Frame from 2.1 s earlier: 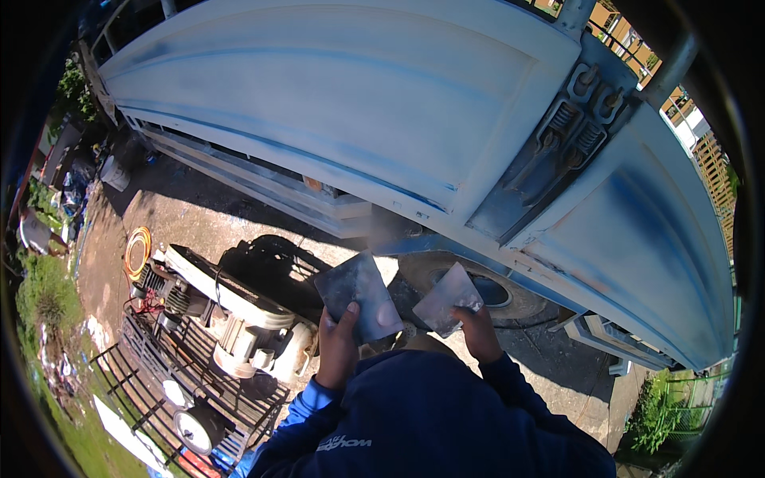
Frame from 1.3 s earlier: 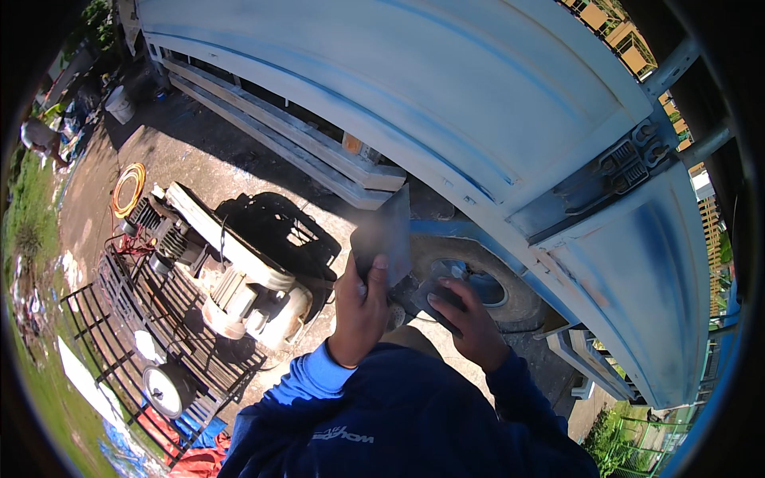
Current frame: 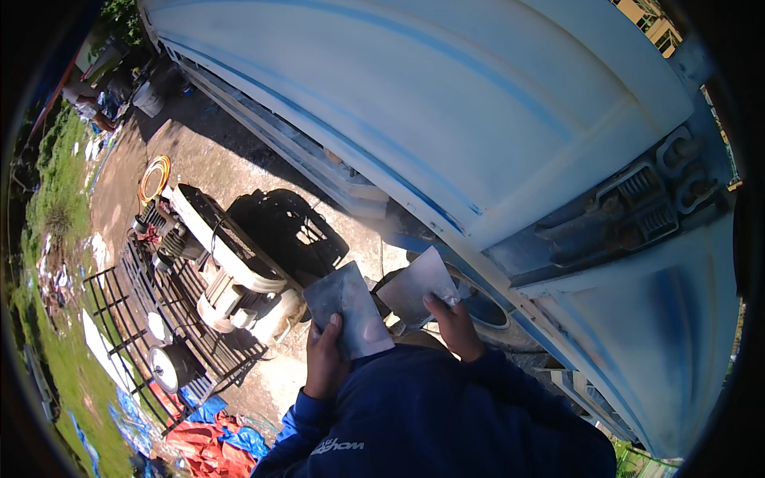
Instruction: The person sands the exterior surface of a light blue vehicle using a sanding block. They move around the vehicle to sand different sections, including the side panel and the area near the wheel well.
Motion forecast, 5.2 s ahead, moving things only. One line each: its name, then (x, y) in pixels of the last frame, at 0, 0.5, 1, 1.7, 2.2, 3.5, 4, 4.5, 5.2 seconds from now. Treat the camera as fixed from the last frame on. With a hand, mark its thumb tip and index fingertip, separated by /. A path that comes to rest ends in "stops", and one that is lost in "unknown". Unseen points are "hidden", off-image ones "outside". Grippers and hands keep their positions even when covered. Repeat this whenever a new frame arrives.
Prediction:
dark metal scraper plate with pink putty: (348, 311) (325, 293) (307, 275) (278, 254) (227, 245) (367, 319) (359, 331) (380, 343) (378, 372)
light grey metal putty spreader: (418, 288) (349, 240) (338, 230) (297, 208) (233, 198) (429, 297) (421, 318) (424, 328) (414, 347)
left hand: (336, 315)/(339, 302) (312, 297)/(319, 283) (289, 276)/(300, 264) (259, 255)/(268, 246) (214, 250)/(220, 238) (354, 317)/(368, 298) (353, 327)/(366, 310) (374, 343)/(380, 329) (376, 375)/(375, 356)
right hand: (427, 298)/(423, 292) (388, 273)/(384, 258) (399, 315)/(399, 313) (368, 285)/(370, 267) (348, 274)/(346, 260) (408, 348)/(413, 334) (430, 361)/(435, 351) (505, 339)/(531, 322) (506, 309)/(534, 286)

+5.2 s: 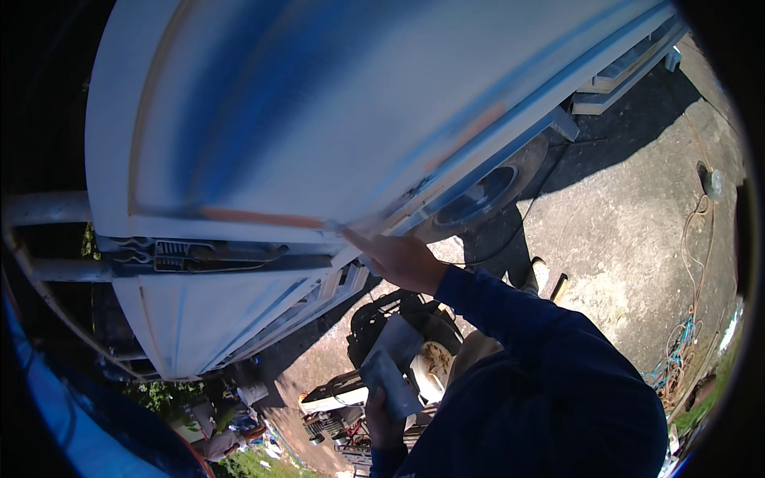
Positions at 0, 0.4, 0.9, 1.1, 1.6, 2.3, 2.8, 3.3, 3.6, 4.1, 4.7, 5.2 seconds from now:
dark metal scraper plate with pink putty: (391, 384) (395, 384) (362, 379) (326, 371) (397, 353) (368, 312) (273, 320) (269, 303) (269, 297) (273, 294) (276, 297) (279, 301)
light grey metal putty spreader: (398, 342) (402, 340) (366, 335) (333, 321) (426, 314) (441, 358) (405, 334) (344, 298) (325, 258) (328, 252) (326, 249) (330, 258)
left hand: (377, 392)/(385, 375) (384, 392)/(389, 377) (346, 387)/(352, 370) (313, 375)/(316, 356) (379, 347)/(395, 329) (353, 335)/(343, 295) (250, 335)/(251, 293) (255, 313)/(258, 280) (254, 306)/(260, 274) (256, 301)/(263, 270) (260, 304)/(267, 273) (264, 309)/(273, 276)
right hand: (374, 260)/(350, 229) (376, 269)/(350, 239) (373, 261)/(345, 233) (387, 263)/(368, 235) (435, 333)/(417, 314) (429, 378)/(410, 364) (419, 346)/(411, 316) (336, 319)/(355, 278) (312, 277)/(332, 251) (308, 269)/(327, 246) (304, 268)/(322, 245) (313, 279)/(329, 254)

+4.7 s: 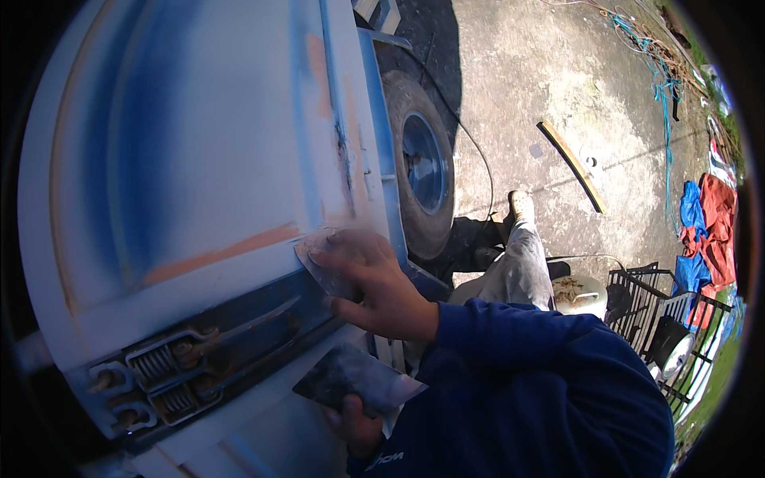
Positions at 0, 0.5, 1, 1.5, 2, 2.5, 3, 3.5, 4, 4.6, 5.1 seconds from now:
dark metal scraper plate with pink putty: (359, 380) (364, 379) (371, 375) (355, 345) (332, 308) (316, 355) (339, 351) (334, 354) (326, 361) (311, 378) (315, 384)
light grey metal putty spreader: (330, 263) (350, 274) (367, 261) (394, 241) (417, 286) (380, 229) (385, 238) (375, 242) (368, 245) (340, 254) (344, 264)
left hand: (346, 400)/(328, 370) (353, 398)/(334, 366) (361, 396)/(339, 362) (341, 369)/(316, 344) (338, 331)/(289, 314) (319, 371)/(273, 358) (336, 370)/(292, 355) (338, 369)/(283, 359) (333, 376)/(276, 361) (307, 396)/(261, 371) (320, 398)/(268, 374)
right hand: (337, 308)/(321, 262) (361, 314)/(344, 271) (373, 299)/(355, 259) (407, 286)/(385, 251) (441, 346)/(406, 319) (394, 274)/(369, 243) (397, 280)/(372, 253) (384, 286)/(363, 248) (378, 292)/(356, 253) (341, 303)/(325, 252) (349, 315)/(331, 265)

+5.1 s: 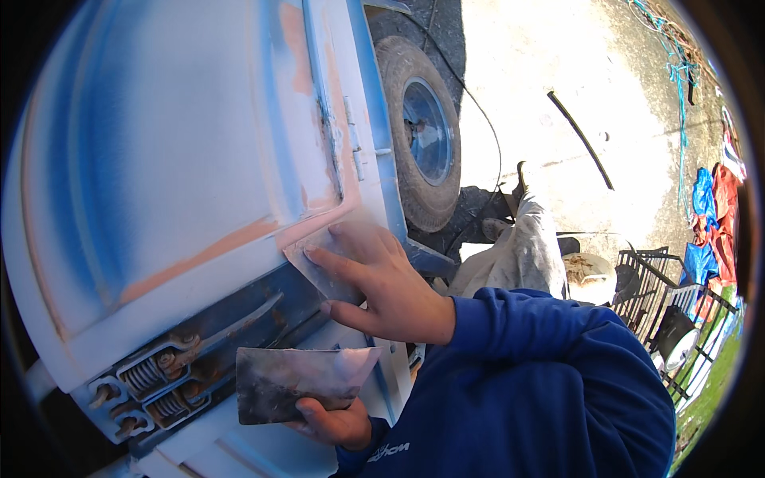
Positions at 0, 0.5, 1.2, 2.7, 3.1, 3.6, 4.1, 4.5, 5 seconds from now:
dark metal scraper plate with pink putty: (302, 382) (311, 381) (324, 376) (350, 368) (348, 370) (347, 369) (393, 314) (441, 266) (496, 303)
light grey metal putty spreader: (330, 255) (350, 246) (376, 224) (326, 245) (354, 226) (369, 213) (426, 207) (540, 217) (467, 111)
left hand: (307, 400)/(257, 372) (331, 368)/(303, 391) (319, 398)/(271, 372) (343, 396)/(325, 360) (343, 397)/(327, 360) (344, 391)/(329, 361) (378, 333)/(373, 301) (413, 278)/(424, 240) (475, 330)/(463, 296)
right hand: (337, 309)/(315, 257) (366, 295)/(330, 262) (391, 270)/(363, 243) (355, 259)/(344, 240) (386, 246)/(373, 226) (402, 232)/(389, 216) (454, 227)/(444, 194) (534, 201)/(517, 171) (475, 59)/(451, 106)

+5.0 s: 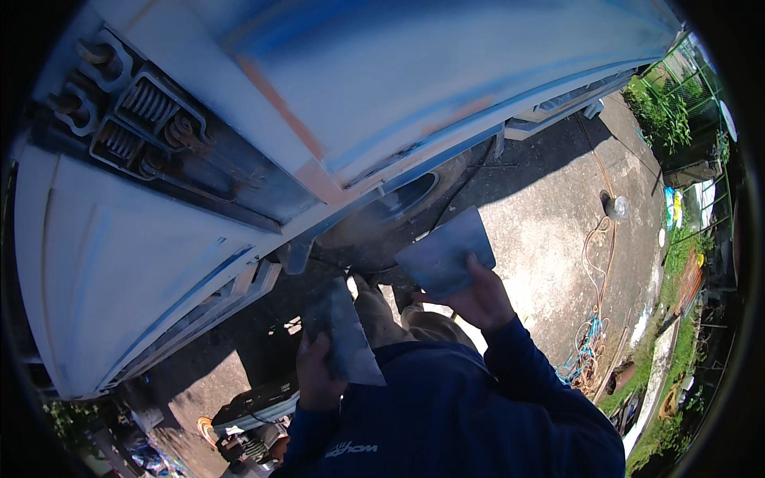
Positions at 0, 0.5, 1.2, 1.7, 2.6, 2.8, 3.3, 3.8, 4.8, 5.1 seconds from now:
dark metal scraper plate with pink putty: (341, 332) (337, 339) (325, 342) (324, 300) (459, 235) (438, 249) (435, 253) (421, 260) (424, 280) (478, 268)
light grey metal putty spreader: (446, 253) (405, 228) (367, 198) (428, 243) (459, 324) (473, 316) hidden hidden hidden hidden
left hand: (319, 332)/(325, 308) (313, 347)/(315, 316) (306, 350)/(305, 323) (298, 299)/(315, 282) (440, 258)/(434, 226) (425, 249)/(425, 224) (412, 269)/(420, 238) (393, 274)/(407, 251) (410, 280)/(410, 252) (464, 271)/(474, 249)
right hand: (481, 249)/(443, 241) (394, 272)/(400, 226) (365, 224)/(353, 206) (433, 272)/(442, 230) (463, 345)/(457, 320) (469, 349)/(461, 314) (484, 311)/(492, 291) (480, 293)/(482, 278) (461, 388)/(464, 378) (456, 393)/(459, 387)

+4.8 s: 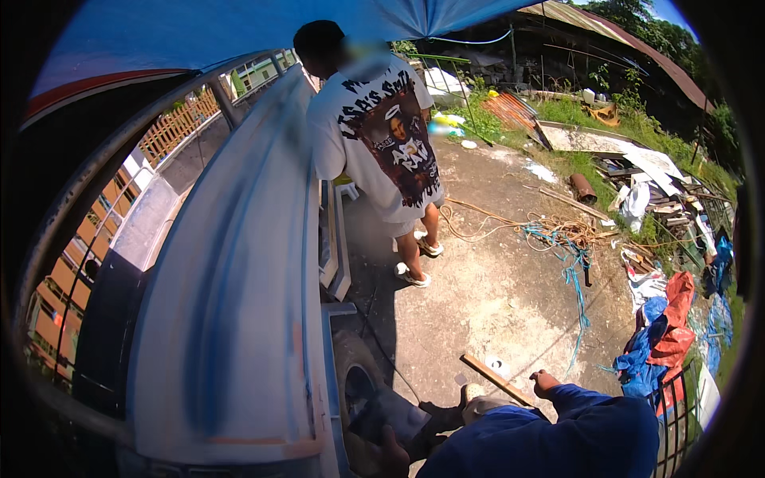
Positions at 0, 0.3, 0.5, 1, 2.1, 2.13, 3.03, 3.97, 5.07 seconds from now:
dark metal scraper plate with pink putty: (392, 418) (398, 379) (423, 332) (484, 276) (550, 271) (549, 270) (526, 254) (524, 292) (572, 322)
light grey metal putty spreader: hidden hidden hidden hidden (599, 306) (601, 293) (547, 274) (578, 363) (623, 339)
left hand: (386, 427)/(370, 420) (396, 390)/(382, 379) (421, 338)/(407, 334) (477, 285)/(475, 272) (545, 264)/(542, 254) (545, 261)/(542, 253) (521, 256)/(523, 253) (527, 296)/(520, 284) (581, 312)/(590, 301)
right hand: (536, 384)/(529, 380) (542, 388)/(538, 384) (551, 377)/(546, 372) (568, 397)/(569, 393) (589, 325)/(594, 304) (590, 313)/(594, 292) (544, 300)/(546, 271) (577, 370)/(582, 366) (633, 330)/(633, 337)

